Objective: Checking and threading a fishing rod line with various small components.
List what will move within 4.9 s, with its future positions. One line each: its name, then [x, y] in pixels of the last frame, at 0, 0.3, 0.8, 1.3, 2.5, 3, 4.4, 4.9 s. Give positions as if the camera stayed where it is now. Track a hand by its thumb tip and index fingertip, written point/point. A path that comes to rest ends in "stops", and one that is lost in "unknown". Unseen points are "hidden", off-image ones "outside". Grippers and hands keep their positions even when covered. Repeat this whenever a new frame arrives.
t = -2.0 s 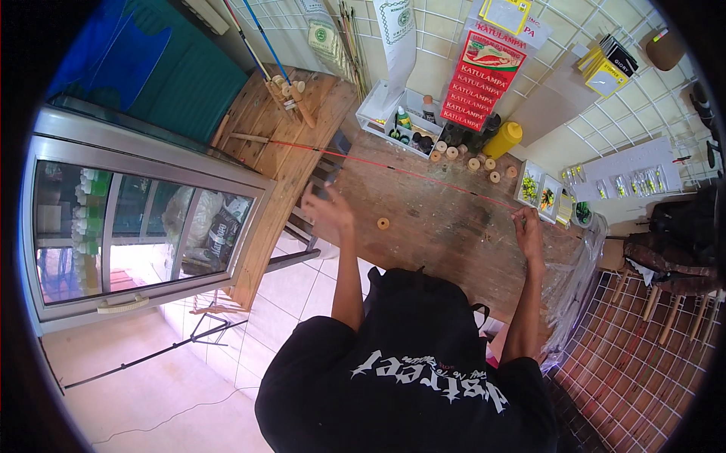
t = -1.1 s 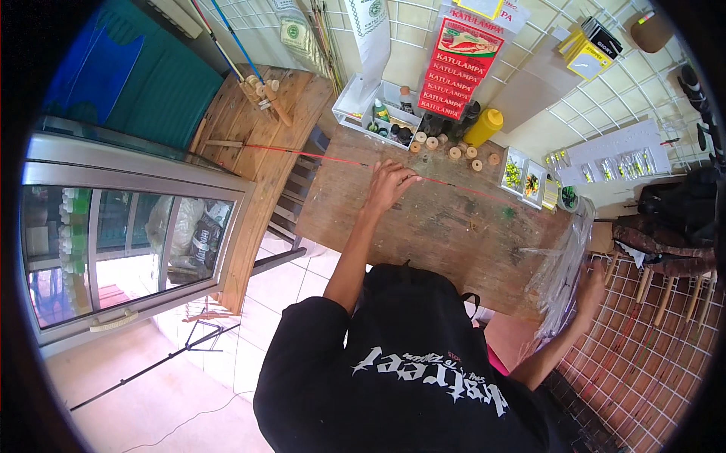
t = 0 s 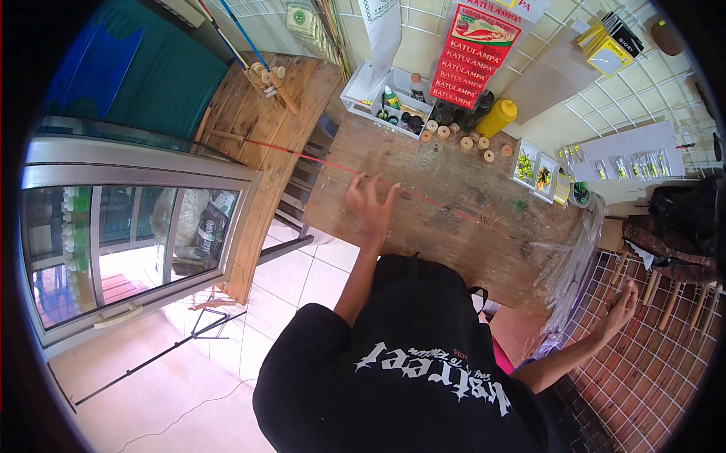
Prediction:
small wooden spool: hidden [365, 202] [362, 207] [333, 229] [426, 224] [431, 233] [469, 235] [463, 228]
left hand: [400, 190]/[383, 177] [373, 202]/[354, 198] [365, 211]/[357, 201] [330, 232]/[327, 231] [423, 228]/[422, 218] [412, 224]/[412, 218] [293, 205]/[289, 202] [411, 203]/[409, 193]
right hand: [632, 283]/[626, 277] [639, 274]/[639, 263] [645, 262]/[645, 252] [665, 253]/[668, 243] [441, 238]/[444, 223] [426, 240]/[430, 226] [461, 241]/[475, 233] [490, 248]/[491, 250]

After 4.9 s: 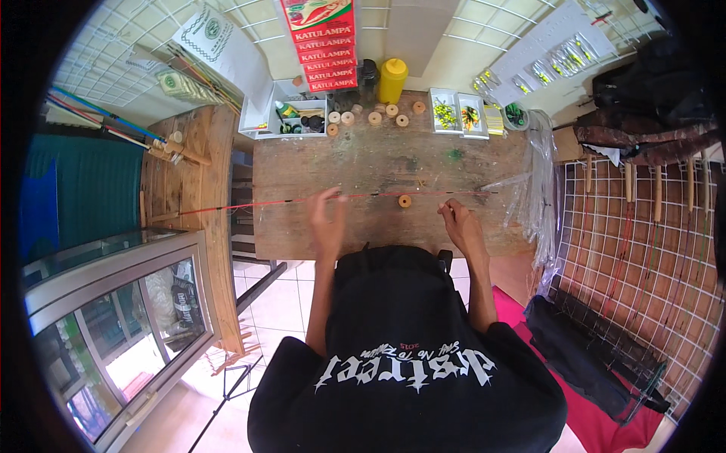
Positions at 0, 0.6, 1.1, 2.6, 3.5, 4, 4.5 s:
left hand: [342, 200]/[336, 192] [407, 188]/[406, 182] [395, 178]/[394, 173] [407, 217]/[409, 217] [402, 222]/[401, 222] [392, 222]/[393, 221] [395, 222]/[397, 222]
right hand: [440, 209]/[444, 211] [626, 220]/[611, 211] [675, 258]/[669, 240] [420, 215]/[417, 200] [417, 227]/[419, 224] [468, 242]/[469, 240] [495, 242]/[498, 240]

